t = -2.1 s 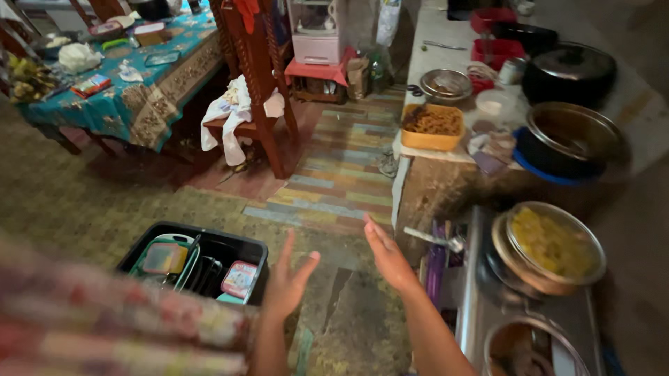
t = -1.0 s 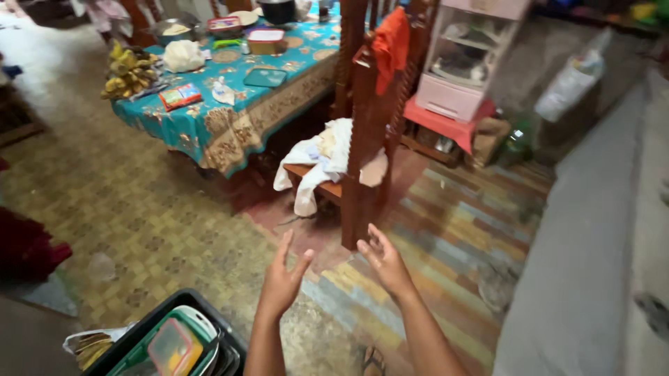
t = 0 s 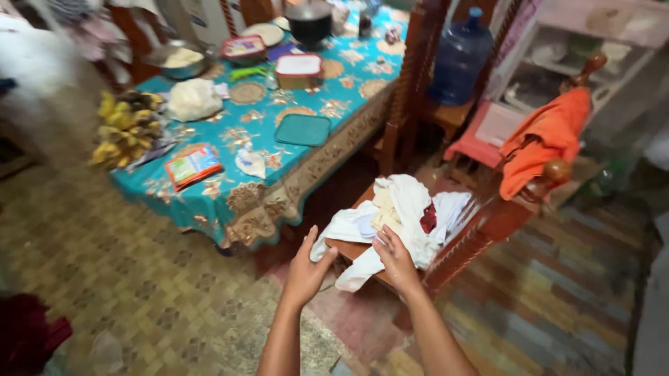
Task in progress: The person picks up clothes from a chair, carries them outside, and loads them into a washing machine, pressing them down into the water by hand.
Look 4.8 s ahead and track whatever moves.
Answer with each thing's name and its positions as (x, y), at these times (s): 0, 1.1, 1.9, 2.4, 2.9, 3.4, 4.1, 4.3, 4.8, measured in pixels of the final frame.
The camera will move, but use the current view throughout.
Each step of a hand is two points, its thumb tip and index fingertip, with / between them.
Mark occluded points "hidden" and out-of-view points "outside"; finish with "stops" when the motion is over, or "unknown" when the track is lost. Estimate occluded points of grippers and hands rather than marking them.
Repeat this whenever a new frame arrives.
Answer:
white T-shirt: (410, 209) (422, 181) (435, 147) (433, 80) (407, 58) (420, 67) (438, 111) (419, 103) (435, 106)
left hand: (334, 251)/(314, 227) (386, 156)/(382, 154) (406, 151)/(414, 153) (405, 70)/(415, 71) outside (394, 22)/outside (436, 31)/(439, 2) (427, 13)/(446, 10) (454, 18)/(463, 21)
right hand: (376, 242)/(384, 226) (438, 220)/(446, 227) (487, 93)/(483, 88) (467, 29)/(460, 20) (493, 48)/(498, 37) (512, 0)/outside (426, 48)/(420, 51) (428, 56)/(423, 59) (447, 44)/(443, 48)

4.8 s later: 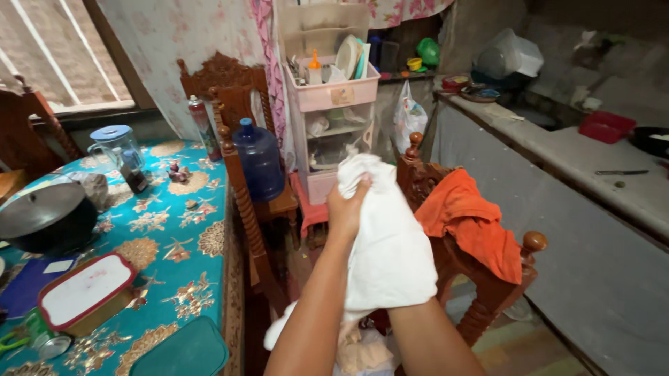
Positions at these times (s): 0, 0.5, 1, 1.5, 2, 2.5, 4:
white T-shirt: (384, 240) (344, 244) (350, 237) (360, 243) (362, 236) (358, 240) (388, 261)
left hand: (368, 178)/(365, 174) (349, 169)/(347, 164) (339, 196)/(352, 188) (345, 218)/(346, 221) (323, 196)/(318, 187) (284, 166)/(277, 171) (363, 207)/(356, 201)
right hand: (370, 197)/(365, 199) (347, 246)/(346, 251) (338, 194)/(340, 200) (348, 191)/(353, 197) (352, 202)/(357, 204) (401, 178)/(402, 180) (371, 196)/(364, 191)

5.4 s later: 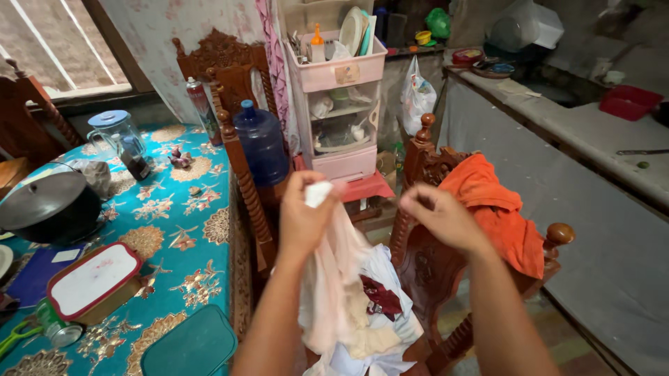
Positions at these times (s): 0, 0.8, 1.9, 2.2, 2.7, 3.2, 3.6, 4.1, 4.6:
white T-shirt: (329, 266) (378, 284) (365, 303) (355, 303) (351, 288) (358, 269) (383, 260) (354, 259) (363, 257)
left hand: (336, 188)/(323, 183) (379, 207)/(368, 193) (387, 215)/(384, 205) (388, 218)/(385, 207) (367, 201)/(371, 195) (315, 193)/(308, 162) (387, 225)/(369, 216) (336, 176)/(349, 177) (365, 203)/(359, 177)
right hand: (403, 204)/(402, 207) (387, 213)/(385, 194) (396, 220)/(403, 210) (397, 221)/(407, 211) (397, 208)/(401, 189) (390, 206)/(391, 211) (397, 182)/(399, 189) (386, 226)/(387, 198) (377, 220)/(381, 226)

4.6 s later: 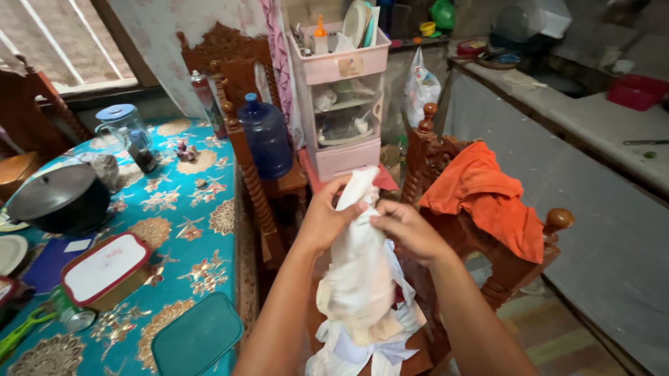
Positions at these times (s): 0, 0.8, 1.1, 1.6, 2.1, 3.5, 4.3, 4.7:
white T-shirt: (360, 256) (378, 253) (339, 253) (330, 246) (372, 265) (439, 305) outside outside
left hand: (362, 203)/(356, 177) (381, 217)/(378, 211) (298, 162)/(310, 162) (259, 167)/(264, 187) (358, 185)/(359, 185) (447, 251)/(462, 247) outside outside
right hand: (374, 220)/(378, 226) (407, 189)/(400, 180) (368, 243)/(367, 247) (393, 174)/(398, 168) (382, 226)/(362, 205) (483, 279)/(472, 263) outside unknown

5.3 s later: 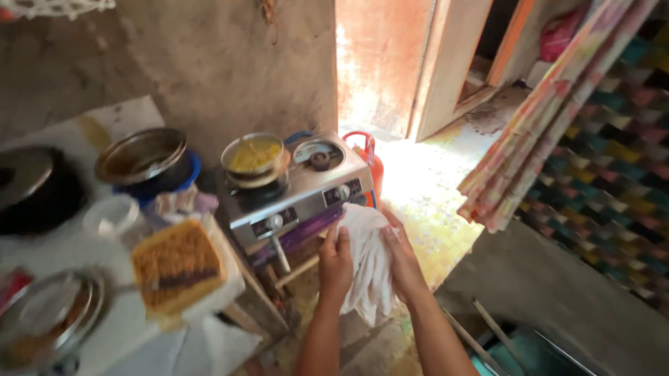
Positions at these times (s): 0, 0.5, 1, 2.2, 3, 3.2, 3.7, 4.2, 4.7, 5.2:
white T-shirt: (366, 259) (391, 191) (417, 141) (432, 71) (371, 43) (352, 44) (318, 36) (313, 28) (309, 36) (307, 38)
left hand: (343, 228)/(345, 215) (377, 169)/(379, 162) (408, 119)/(408, 117) (429, 62)/(410, 59) (362, 34)/(362, 40) (334, 33)/(337, 36) (296, 21)/(301, 13) (308, 31)/(289, 34) (298, 31)/(298, 35) (302, 38)/(300, 42)
right hand: (388, 227)/(380, 210) (420, 166)/(404, 157) (443, 118)/(427, 116) (443, 50)/(435, 52) (377, 25)/(373, 27) (358, 29)/(355, 30) (315, 46)/(313, 52) (306, 17)/(301, 23) (303, 10)/(298, 17) (300, 13)/(298, 14)

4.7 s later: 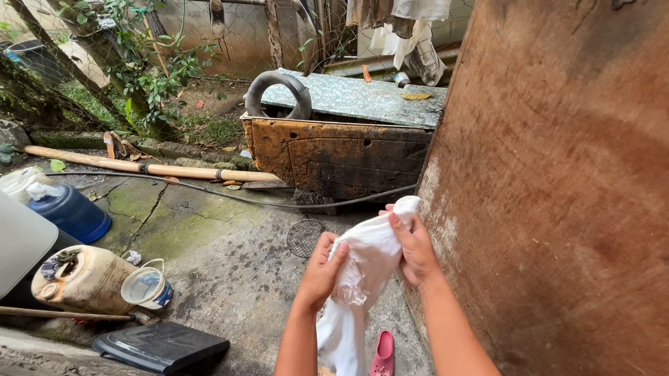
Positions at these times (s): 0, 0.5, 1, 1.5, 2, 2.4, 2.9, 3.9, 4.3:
white T-shirt: (358, 274) (351, 272) (364, 256) (346, 261) (337, 270) (345, 256) (365, 259) (332, 272) (327, 250)
left hand: (348, 244)/(348, 246) (352, 255)/(348, 256) (326, 247)/(314, 242) (316, 215)/(311, 219) (308, 207)/(309, 209) (337, 208)/(339, 198) (350, 284)/(347, 267) (304, 235)/(297, 219) (248, 223)/(259, 228)
right hand: (394, 216)/(388, 209) (383, 216)/(380, 212) (392, 202)/(390, 203) (399, 200)/(396, 202) (356, 256)/(361, 238) (344, 244)/(336, 259) (396, 208)/(372, 203) (383, 231)/(373, 230) (413, 208)/(400, 208)

